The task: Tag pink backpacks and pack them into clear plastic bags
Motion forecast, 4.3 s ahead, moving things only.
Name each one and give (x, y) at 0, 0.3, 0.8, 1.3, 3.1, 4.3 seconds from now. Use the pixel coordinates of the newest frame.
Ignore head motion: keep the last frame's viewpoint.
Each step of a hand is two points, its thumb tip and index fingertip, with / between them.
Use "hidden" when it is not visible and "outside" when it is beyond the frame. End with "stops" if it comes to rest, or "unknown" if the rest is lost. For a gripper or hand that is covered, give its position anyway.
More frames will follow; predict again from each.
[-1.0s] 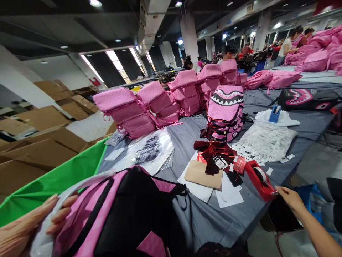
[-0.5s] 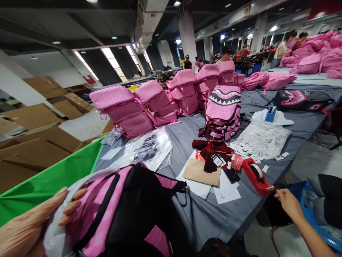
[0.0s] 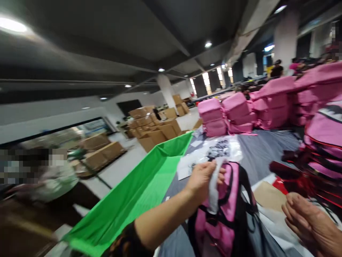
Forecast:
pink and black backpack: hidden (225, 219) (228, 224) (226, 225) (206, 213) (215, 189)
white handle wrap: hidden (220, 194) (222, 200) (222, 195) hidden (202, 167)
right hand: (287, 200)/(287, 208) (230, 165)/(238, 174) (228, 167)/(236, 177) (222, 175)/(227, 181) (212, 218)/(214, 183) outside

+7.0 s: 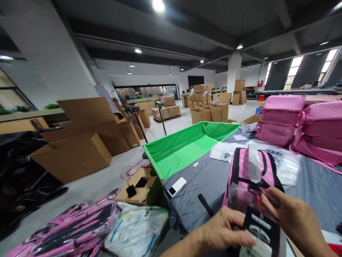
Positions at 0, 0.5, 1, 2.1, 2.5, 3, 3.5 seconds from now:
translucent white wrapping sheet: (254, 214) (250, 213) (253, 211) (247, 206) (249, 203) (252, 206) (246, 216)
black hang tag: (260, 236) (244, 216) (244, 216) (241, 215) (242, 217) (243, 220) (245, 224)
left hand: (259, 238)/(263, 239) (242, 193)/(235, 178) (237, 175)/(236, 178) (237, 179)/(239, 184) (243, 180)/(244, 186) (251, 194)/(253, 188) (252, 176)/(246, 187)

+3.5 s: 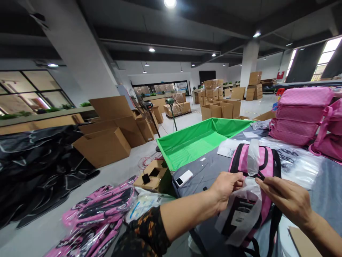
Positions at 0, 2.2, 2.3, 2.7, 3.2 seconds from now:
translucent white wrapping sheet: (243, 211) hidden hidden (255, 207) (252, 207)
black hang tag: (239, 216) hidden hidden (245, 206) (241, 204)

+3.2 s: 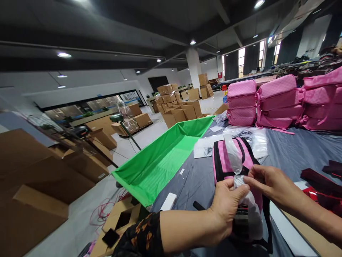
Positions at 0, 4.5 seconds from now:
left hand: (259, 186)/(250, 185) (226, 161)/(222, 162)
right hand: (242, 177)/(253, 187) (230, 186)/(225, 182)

